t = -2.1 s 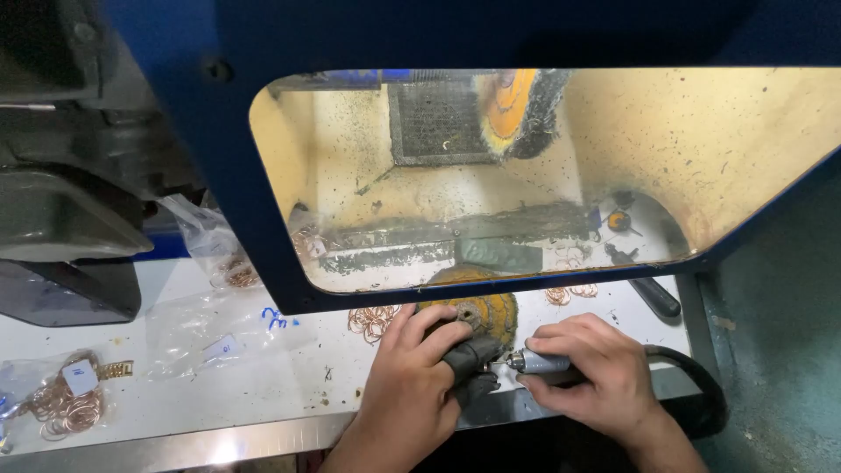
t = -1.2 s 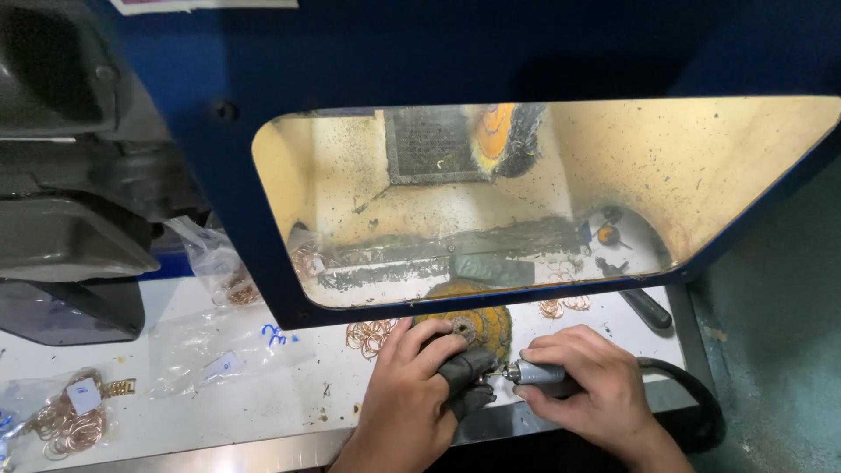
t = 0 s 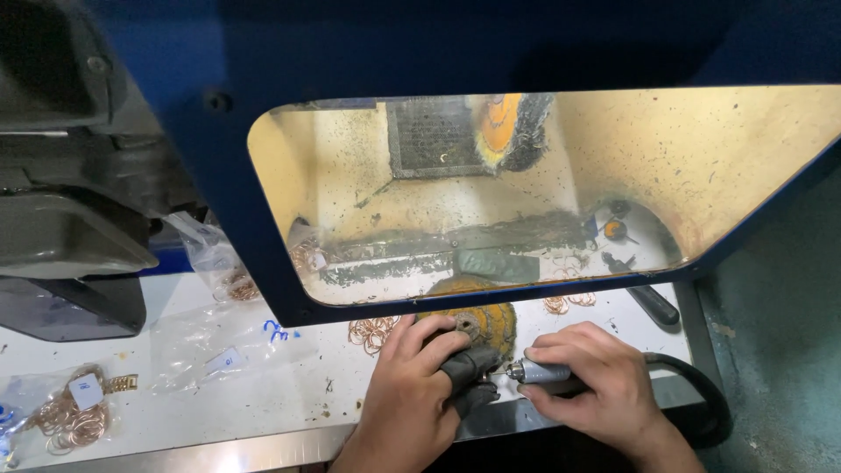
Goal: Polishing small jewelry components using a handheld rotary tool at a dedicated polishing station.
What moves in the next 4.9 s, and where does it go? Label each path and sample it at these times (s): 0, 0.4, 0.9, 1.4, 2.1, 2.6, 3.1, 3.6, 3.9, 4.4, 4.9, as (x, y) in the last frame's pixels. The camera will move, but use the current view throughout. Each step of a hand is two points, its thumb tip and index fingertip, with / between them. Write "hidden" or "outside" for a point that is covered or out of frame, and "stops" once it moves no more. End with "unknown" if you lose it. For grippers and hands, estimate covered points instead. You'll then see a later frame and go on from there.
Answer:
grey handheld rotary tool: (543, 372) (543, 369) (543, 370) (545, 372) (545, 372) (614, 354) (601, 350) (602, 353) (624, 345) (633, 313) (614, 298)
left hand: (450, 401)/(463, 383) (443, 401)/(471, 368) (449, 393)/(474, 366) (451, 397)/(476, 368) (459, 395)/(465, 381) (466, 390)/(474, 380) (426, 384)/(395, 360) (385, 372)/(351, 334) (373, 407)/(345, 367) (358, 429)/(360, 372) (359, 407)/(354, 360)
right hand: (518, 385)/(532, 355) (519, 382)/(531, 353) (519, 381)/(531, 352) (520, 386)/(532, 356) (518, 382)/(533, 356) (587, 352)/(619, 335) (579, 353)/(603, 333) (580, 356)/(604, 333) (597, 344)/(625, 326) (604, 312)/(631, 282) (583, 300)/(605, 275)

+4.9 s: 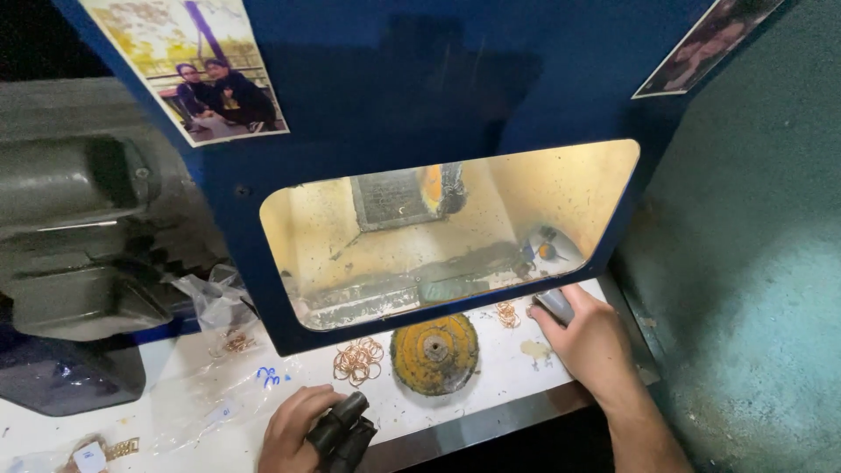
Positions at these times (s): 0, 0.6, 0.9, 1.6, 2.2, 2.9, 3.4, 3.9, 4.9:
grey handheld rotary tool: (556, 306) (504, 354) (472, 352) (474, 344) (487, 343) (487, 353) (492, 347) (577, 316) (556, 322)
small rose-gold ring: hidden (463, 376) (449, 386) (450, 373) (446, 375) (449, 386) stops
left hand: (354, 442)/(344, 397) (364, 432)/(342, 396) (366, 430)/(342, 401) (414, 439)/(387, 386) (443, 392)/(445, 363) (458, 398)/(445, 378) (441, 406)/(439, 383) (456, 400)/(434, 386) (460, 403)/(436, 392)
right hand: (532, 312)/(546, 289) (476, 377)/(471, 343) (451, 379)/(448, 352) (449, 367)/(456, 332) (452, 371)/(472, 330) (459, 385)/(468, 343) (458, 386)/(479, 327) (550, 321)/(568, 308) (530, 330)/(536, 307)

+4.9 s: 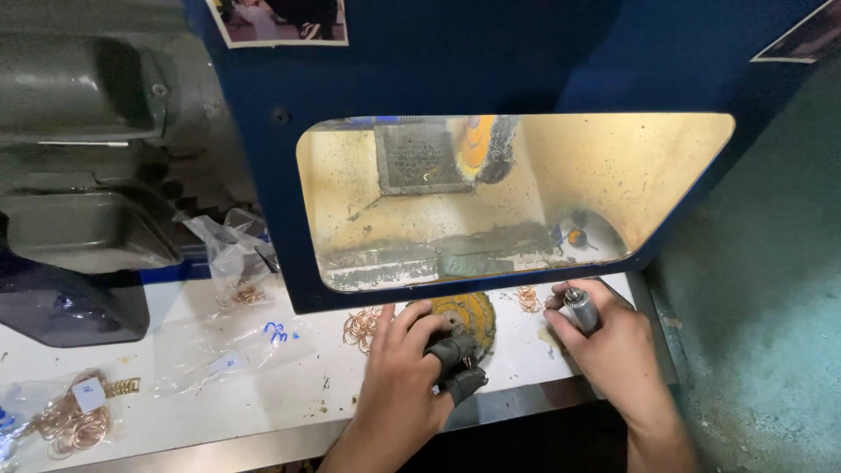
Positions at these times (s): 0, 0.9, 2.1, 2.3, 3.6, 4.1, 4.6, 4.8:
grey handheld rotary tool: (581, 310) (505, 330) (512, 318) (512, 316) (516, 320) (541, 314) (522, 316) (529, 319)
left hand: (472, 381)/(447, 367) (457, 377)/(448, 360) (451, 378)/(467, 345) (449, 375)/(466, 346) (433, 389)/(442, 373) (456, 380)/(455, 362) (447, 384)/(453, 366) (457, 378)/(458, 354)
right hand: (551, 315)/(560, 292) (486, 347)/(483, 303) (469, 366)/(503, 299) (471, 368)/(510, 292) (470, 367)/(500, 304) (529, 319)/(550, 297) (506, 317)/(522, 298) (503, 328)/(529, 299)

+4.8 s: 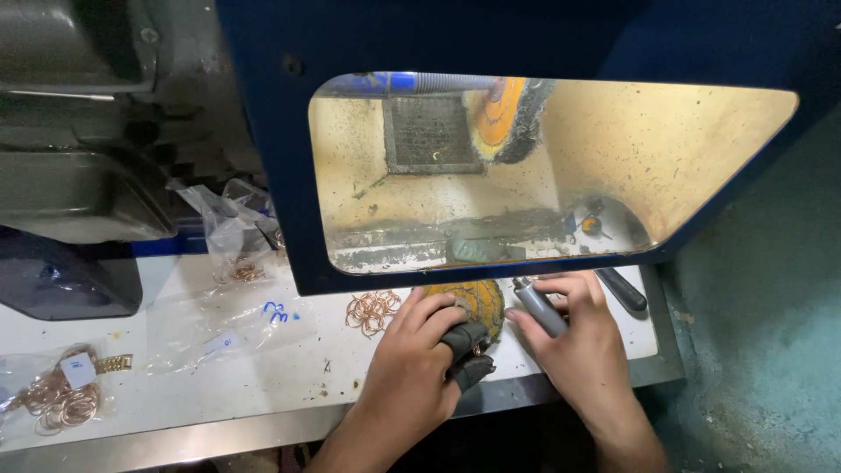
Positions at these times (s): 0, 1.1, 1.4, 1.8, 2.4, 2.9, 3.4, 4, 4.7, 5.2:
grey handheld rotary tool: (540, 309) (531, 349) stops
left hand: (464, 366)/(465, 342) (445, 371)/(466, 345) (444, 372)/(466, 346) (446, 363)/(482, 332) (460, 355)/(475, 331) (447, 361)/(469, 335) (444, 366)/(472, 330) (473, 354)/(475, 333) (445, 365)/(474, 331) (446, 362)/(474, 331)
right hand: (511, 316)/(541, 288) (508, 359)/(523, 333) stops

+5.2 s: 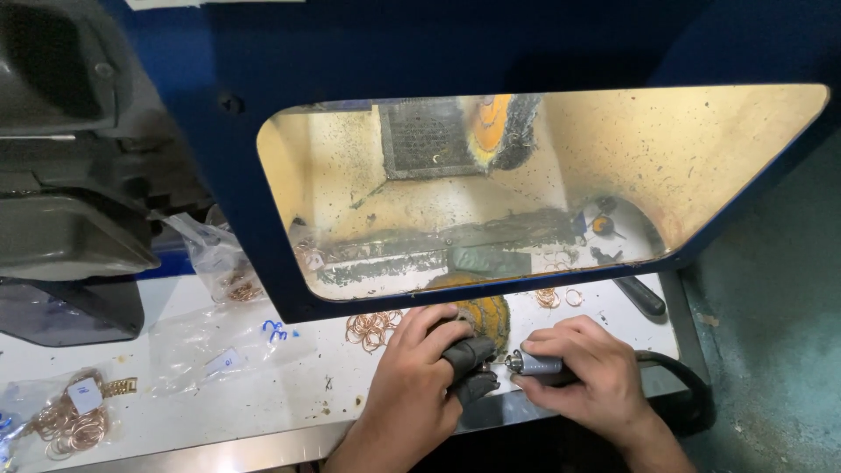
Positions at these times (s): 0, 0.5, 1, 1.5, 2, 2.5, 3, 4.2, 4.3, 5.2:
grey handheld rotary tool: (539, 364) (538, 363) (539, 364) (537, 363) (537, 364) (538, 364) (588, 338) (573, 357) (554, 367) (528, 366)
left hand: (445, 379)/(474, 346) (444, 380)/(477, 344) (456, 379)/(474, 352) (450, 375)/(474, 348) (456, 378)/(471, 349) (448, 377)/(479, 346) (483, 381)/(469, 364) (480, 384)/(457, 368) (483, 385)/(464, 354) (444, 378)/(456, 357)
right hand: (514, 375)/(529, 347) (512, 374)/(530, 348) (513, 377)/(529, 350) (512, 374)/(529, 349) (513, 376)/(529, 351) (512, 375)/(528, 349) (564, 339)/(591, 322) (547, 361)/(568, 340) (526, 376)/(546, 350) (504, 377)/(520, 354)

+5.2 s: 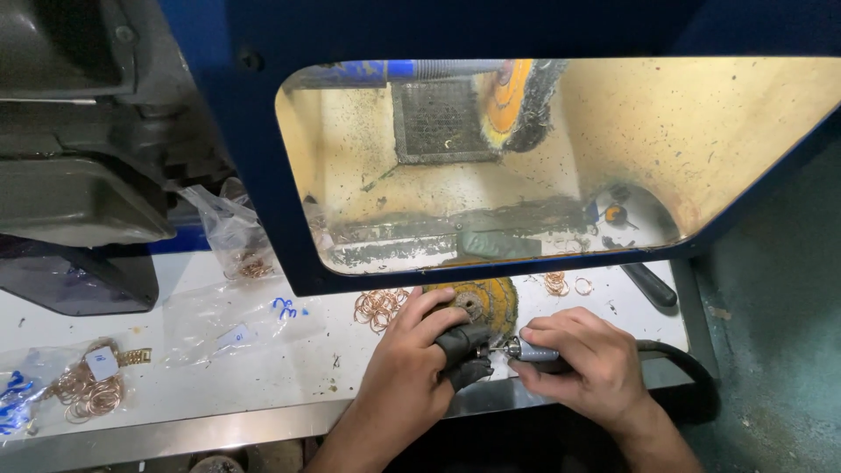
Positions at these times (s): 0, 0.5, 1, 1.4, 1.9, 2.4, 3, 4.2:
grey handheld rotary tool: (536, 349) (594, 327) (593, 326) (597, 326) (611, 323) (658, 321) (614, 290) (524, 332)
small rose-gold ring: (481, 352) (479, 356) (382, 320) hidden hidden hidden hidden hidden
left hand: (451, 359)/(464, 339) (486, 368)/(475, 343) (390, 335)/(377, 299) (368, 331)/(361, 304) (380, 350)/(366, 316) (382, 385)/(398, 324) (403, 368)/(406, 335) (378, 382)/(401, 336)
right hand: (511, 359)/(528, 337) (569, 327)/(595, 314) (571, 324)/(595, 309) (573, 319)/(597, 306) (593, 320)/(617, 303) (629, 311)/(648, 293) (596, 300)/(606, 263) (497, 340)/(509, 316)

